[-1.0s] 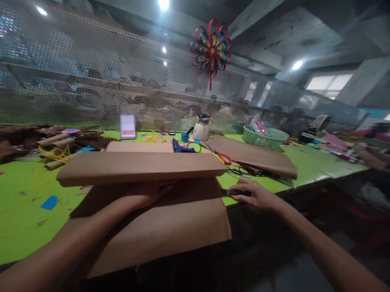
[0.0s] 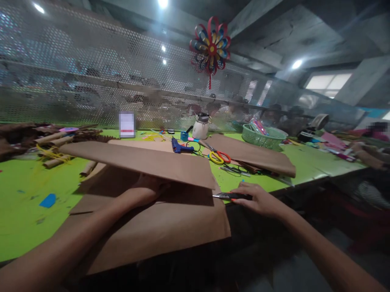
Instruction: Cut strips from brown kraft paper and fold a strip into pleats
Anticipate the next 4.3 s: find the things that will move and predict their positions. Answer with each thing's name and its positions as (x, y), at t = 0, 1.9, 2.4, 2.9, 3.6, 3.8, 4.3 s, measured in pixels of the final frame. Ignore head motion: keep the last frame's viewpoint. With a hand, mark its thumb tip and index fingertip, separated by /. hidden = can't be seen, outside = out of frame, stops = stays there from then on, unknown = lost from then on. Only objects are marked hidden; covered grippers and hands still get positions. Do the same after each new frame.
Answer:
red and black utility knife: (232, 196) (219, 199) (205, 199) (192, 201) (177, 204) (177, 203) (171, 204)
large brown kraft paper sheet: (149, 169) (153, 167) (151, 172) (153, 172) (156, 169) (156, 169) (156, 163)
right hand: (237, 201)/(229, 195) (216, 205)/(210, 201) (202, 205)/(193, 198) (195, 207)/(188, 202) (178, 210)/(172, 205) (179, 210)/(175, 207) (170, 210)/(164, 208)

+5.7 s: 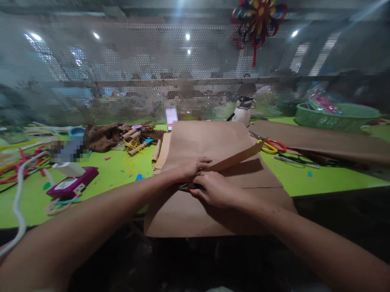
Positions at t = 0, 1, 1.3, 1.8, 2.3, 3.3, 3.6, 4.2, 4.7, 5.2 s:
red and black utility knife: (190, 187) (198, 201) (257, 167) (242, 144) (254, 138) stops
large brown kraft paper sheet: (207, 146) (215, 150) (213, 147) (210, 146) (209, 145) (206, 149) (204, 157) (209, 151) stops
brown kraft paper strip: hidden (224, 174) (224, 174) (224, 174) (219, 173) (226, 159) (232, 151) (253, 146) (275, 141) (282, 140)
left hand: (207, 175)/(212, 170) (208, 171)/(214, 166) (208, 171)/(213, 164) (209, 171)/(207, 165) (204, 160)/(203, 162) (191, 156)/(188, 150) (191, 159)/(189, 151) (191, 158)/(188, 156) stops
right hand: (192, 192)/(192, 188) (195, 205)/(199, 203) (256, 175)/(249, 171) (246, 149)/(244, 146) (234, 168)/(238, 165) (259, 155)/(260, 161) (267, 156)/(261, 155) (284, 150)/(278, 150) (301, 147)/(294, 147) (307, 148)/(301, 150)

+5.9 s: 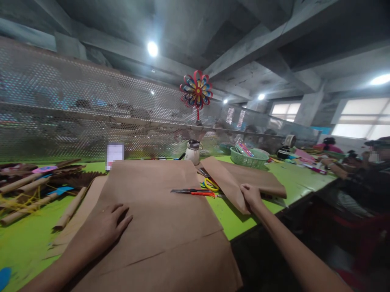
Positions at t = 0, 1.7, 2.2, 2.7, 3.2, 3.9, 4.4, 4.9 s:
red and black utility knife: (194, 192) (194, 192) (194, 192) (182, 200) (188, 218) (202, 248) (216, 188) (216, 195)
large brown kraft paper sheet: (152, 207) (152, 207) (152, 207) (152, 207) (152, 207) (153, 205) (153, 203) (152, 198)
brown kraft paper strip: (225, 182) hidden (210, 181) stops
left hand: (133, 215)/(129, 209) (134, 216)/(132, 212) (134, 217)/(133, 214) (136, 217)/(134, 214) (122, 223)/(123, 218) unknown

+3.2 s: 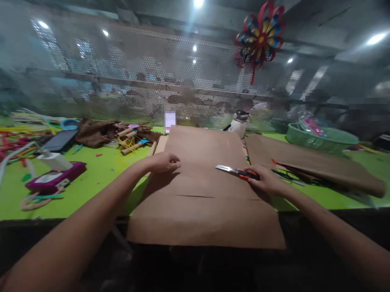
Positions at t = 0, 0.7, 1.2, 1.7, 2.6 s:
red and black utility knife: (238, 172) (251, 199) (262, 159) (269, 160) (269, 160)
large brown kraft paper sheet: (202, 161) (203, 158) (204, 156) stops
right hand: (249, 179)/(242, 173) (258, 199)/(247, 188) (266, 164)/(269, 159) (257, 172)/(247, 169) (248, 174)/(245, 172)

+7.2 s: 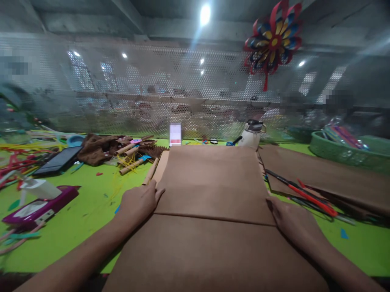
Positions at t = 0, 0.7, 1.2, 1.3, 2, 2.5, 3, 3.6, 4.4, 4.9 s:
large brown kraft paper sheet: (212, 182) (210, 178) (206, 177) (207, 176) (206, 177) (206, 178) (206, 176) (205, 176) (206, 176) (210, 178)
left hand: (163, 188)/(153, 192) (174, 191)/(171, 199) unknown
right hand: (273, 207)/(268, 200) (275, 203)/(269, 199) (274, 201)/(268, 198) (275, 200)/(270, 197) (277, 200)/(275, 198) (228, 252)/(216, 219) (224, 253)/(213, 215) unknown

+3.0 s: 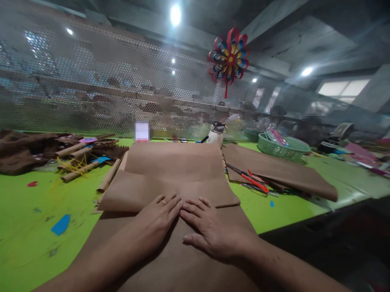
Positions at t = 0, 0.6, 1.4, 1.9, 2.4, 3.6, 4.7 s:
red and black utility knife: (249, 179) (249, 179) (249, 179) (249, 179) (249, 179) (249, 179) (244, 170)
large brown kraft paper sheet: (172, 175) (171, 175) (172, 176) (176, 176) (176, 180) (177, 167) (181, 175)
left hand: (173, 220)/(185, 205) (172, 236)/(181, 206) (172, 238)/(181, 209) (174, 246)/(183, 215) (126, 263)/(145, 219) (141, 195)/(143, 180) (189, 188)/(186, 185)

